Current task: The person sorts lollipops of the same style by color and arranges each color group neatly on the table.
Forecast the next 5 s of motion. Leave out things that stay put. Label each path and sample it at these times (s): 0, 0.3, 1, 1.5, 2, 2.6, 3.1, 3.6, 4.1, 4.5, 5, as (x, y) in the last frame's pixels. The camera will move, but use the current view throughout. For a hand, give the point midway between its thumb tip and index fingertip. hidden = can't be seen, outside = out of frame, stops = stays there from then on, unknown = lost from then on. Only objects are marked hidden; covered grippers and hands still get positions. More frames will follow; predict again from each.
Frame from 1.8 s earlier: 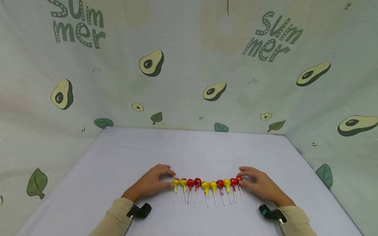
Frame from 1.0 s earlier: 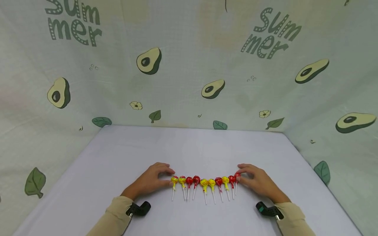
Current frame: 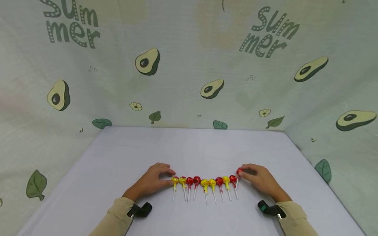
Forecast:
red lollipop: (239, 175) (240, 173) (241, 172) (239, 171) (238, 164) (225, 152) (221, 146) (215, 142) (210, 141) (206, 140) (200, 142)
right hand: (242, 173) (242, 173) (242, 170) (241, 169) (239, 162) (226, 150) (222, 143) (216, 140) (211, 139) (207, 139) (203, 141)

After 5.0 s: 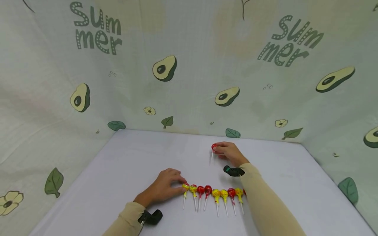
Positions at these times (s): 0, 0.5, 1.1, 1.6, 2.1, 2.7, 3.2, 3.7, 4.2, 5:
red lollipop: (213, 149) (209, 150) (207, 150) stops
right hand: (215, 148) (211, 150) (209, 149) (208, 150) (207, 151) (208, 151) (211, 151) (214, 147) (224, 149) (236, 160)

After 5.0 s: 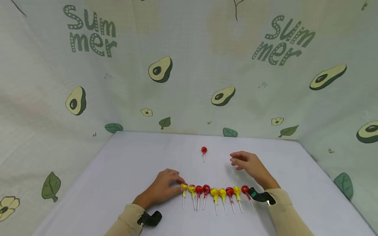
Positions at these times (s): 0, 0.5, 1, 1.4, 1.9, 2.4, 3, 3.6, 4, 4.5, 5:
yellow lollipop: (184, 189) (184, 189) (182, 188) (182, 186) (182, 184) (181, 183) (180, 182) (180, 179) (180, 179) (184, 176) (191, 170)
left hand: (185, 190) (185, 190) (184, 188) (184, 186) (182, 184) (182, 184) (181, 182) (182, 179) (182, 178) (186, 175) (193, 169)
right hand: (233, 159) (238, 168) (242, 173) (243, 179) (242, 185) (241, 187) (242, 187) (245, 188) stops

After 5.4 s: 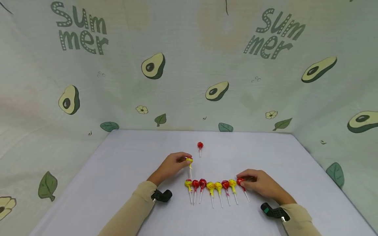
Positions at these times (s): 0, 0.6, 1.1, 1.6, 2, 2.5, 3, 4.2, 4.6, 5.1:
yellow lollipop: (190, 163) (194, 160) (198, 158) (199, 159) stops
left hand: (192, 162) (196, 160) (200, 157) (201, 159) stops

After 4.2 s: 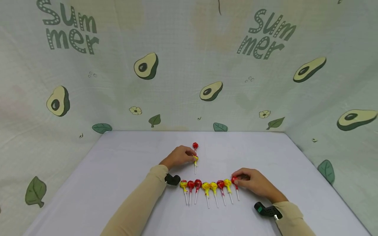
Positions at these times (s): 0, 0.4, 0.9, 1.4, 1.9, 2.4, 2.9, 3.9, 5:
left hand: (197, 160) (197, 160) (197, 160) (196, 160) (192, 160) (186, 168) (183, 176) (184, 183) (186, 185)

